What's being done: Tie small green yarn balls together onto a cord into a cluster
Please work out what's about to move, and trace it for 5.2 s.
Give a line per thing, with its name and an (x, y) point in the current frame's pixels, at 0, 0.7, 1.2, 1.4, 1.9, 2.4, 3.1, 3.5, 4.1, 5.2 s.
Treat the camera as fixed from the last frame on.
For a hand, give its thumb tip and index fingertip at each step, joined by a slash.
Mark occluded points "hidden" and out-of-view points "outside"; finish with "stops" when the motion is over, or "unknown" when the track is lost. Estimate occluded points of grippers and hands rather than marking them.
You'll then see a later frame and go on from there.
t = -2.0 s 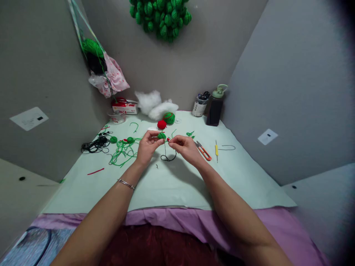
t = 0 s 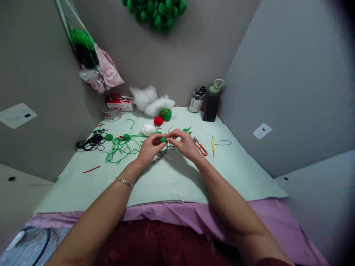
small green yarn ball: (163, 140) (168, 147) (160, 137) (159, 136) (155, 134) (167, 147) (163, 141) (160, 137) stops
black cord with needle: (164, 151) (189, 139) (166, 154) (166, 154) (176, 154) (189, 130) (189, 128) (178, 149) (171, 153) (171, 154)
left hand: (168, 143)/(166, 138) (169, 147)/(172, 146) (158, 134)/(163, 135) (157, 134)/(162, 134) (153, 131)/(158, 131) (169, 149)/(170, 147) (164, 146)/(167, 138) (161, 138)/(162, 132) stops
right hand: (167, 139)/(167, 141) (214, 118)/(216, 122) (168, 147)/(164, 152) (169, 140)/(163, 145) (174, 139)/(173, 146) (209, 117)/(209, 115) (213, 113)/(210, 114) (191, 123)/(186, 126) (169, 140)/(169, 142) (170, 141)/(169, 143)

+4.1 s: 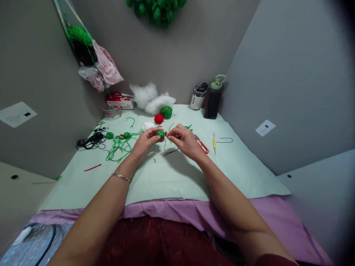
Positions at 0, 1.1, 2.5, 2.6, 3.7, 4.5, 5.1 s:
small green yarn ball: (161, 134) (160, 134) (160, 133) (160, 133) (164, 142) (162, 141) (161, 134)
black cord with needle: (172, 151) (172, 151) (171, 150) (170, 150) hidden (181, 138) (179, 146)
left hand: (162, 136)/(163, 130) (162, 136)/(162, 130) (162, 136)/(161, 130) (163, 135)/(161, 129) (164, 139)/(168, 141) (164, 138)/(167, 140) (161, 134)/(164, 130)

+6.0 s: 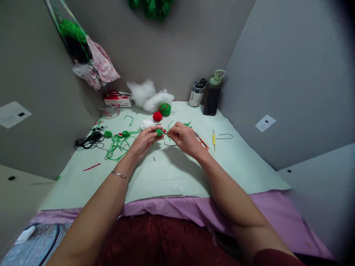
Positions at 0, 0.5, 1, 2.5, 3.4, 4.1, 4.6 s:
small green yarn ball: (159, 132) (159, 132) (160, 133) (164, 135) (149, 132) (159, 133) (161, 136)
black cord with needle: (170, 145) (170, 145) (171, 145) (171, 146) (184, 120) (180, 140) (178, 143)
left hand: (160, 133)/(163, 129) (160, 133)/(162, 129) (161, 134)/(164, 130) (165, 136)/(166, 131) (153, 134)/(153, 131) (158, 132)/(164, 128) (164, 140)/(165, 132)
right hand: (170, 134)/(168, 137) (170, 135)/(168, 138) (169, 136)/(167, 138) (167, 134)/(169, 134) (223, 105)/(223, 110) (188, 120)/(185, 117) (169, 132)/(169, 136)

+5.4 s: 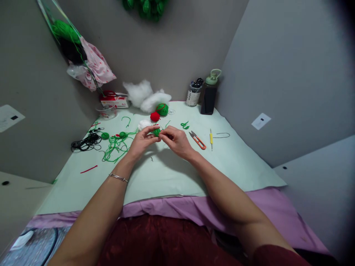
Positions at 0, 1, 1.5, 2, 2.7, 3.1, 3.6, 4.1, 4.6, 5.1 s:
small green yarn ball: (156, 132) (153, 128) (152, 128) (155, 130) (155, 131) (159, 135) (164, 144) (157, 154) (156, 140) (156, 139)
black cord with needle: hidden (159, 147) (158, 147) (160, 146) (158, 148) (163, 149) (179, 137) (191, 139) (171, 142) (172, 146)
left hand: (161, 138)/(159, 129) (154, 130)/(152, 126) (155, 131)/(151, 126) (156, 130)/(152, 129) (160, 135)/(155, 129) (163, 139)/(160, 133) (166, 148)/(167, 143) (155, 157)/(160, 153) (159, 142)/(162, 137) (159, 141)/(159, 138)
right hand: (160, 136)/(159, 139) (161, 132)/(161, 134) (161, 134)/(160, 137) (160, 134)/(160, 135) (159, 137)/(163, 135) (161, 134)/(163, 135) (195, 114)/(201, 117) (226, 117)/(229, 118) (175, 126)/(175, 127) (165, 134)/(168, 138)

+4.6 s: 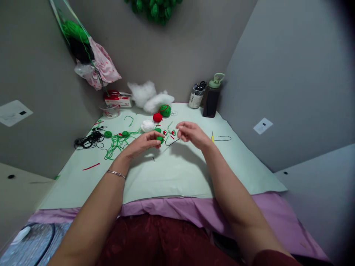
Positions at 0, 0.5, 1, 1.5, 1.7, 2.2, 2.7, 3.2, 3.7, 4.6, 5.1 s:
small green yarn ball: (159, 140) (159, 139) (147, 131) (144, 127) (153, 130) (156, 131) (159, 132) (158, 131) (158, 131) (159, 132) (161, 134)
black cord with needle: (173, 143) (174, 147) (180, 136) (182, 138) (176, 145) (174, 155) (179, 147) (177, 148) (174, 151) (171, 151) (169, 151)
left hand: (162, 142)/(164, 137) (162, 141)/(162, 138) (151, 134)/(151, 128) (146, 128)/(144, 122) (155, 130)/(153, 125) (160, 134)/(157, 128) (161, 133)/(160, 128) (159, 132)/(159, 127) (159, 132)/(159, 128) (159, 133)/(158, 129) (164, 137)/(161, 132)
right hand: (178, 127)/(177, 128) (168, 135)/(171, 139) (206, 114)/(204, 115) (220, 111)/(218, 113) (185, 120)/(182, 120) (161, 135)/(159, 141) (176, 124)/(172, 127) (168, 131)/(168, 134) (168, 133)/(167, 135) (164, 136)/(164, 137) (165, 137)/(167, 137)

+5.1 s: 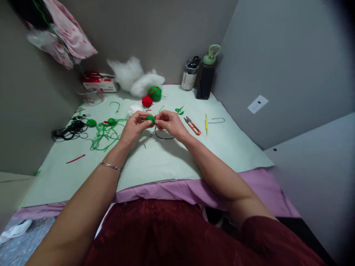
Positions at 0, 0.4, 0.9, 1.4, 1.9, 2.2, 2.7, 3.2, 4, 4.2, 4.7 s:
black cord with needle: (161, 137) (158, 137) (169, 115) (192, 113) (161, 125) (160, 125) (160, 126) (160, 127) (160, 127) (160, 127) (158, 129)
left hand: (153, 122)/(150, 117) (157, 125)/(153, 119) (155, 128)/(156, 122) (149, 127)/(152, 124) (151, 124)/(150, 117) (150, 124)/(149, 116) (150, 124)/(149, 117) (152, 124)/(151, 118) (153, 124)/(151, 119) stops
right hand: (155, 122)/(157, 122) (153, 121)/(157, 123) (190, 89)/(190, 96) (237, 87)/(237, 94) (158, 115)/(156, 117) (158, 118)/(157, 121) (158, 118)/(157, 123) (158, 119)/(156, 124) (153, 120)/(157, 122) (154, 120)/(158, 122) (156, 122)/(155, 121)

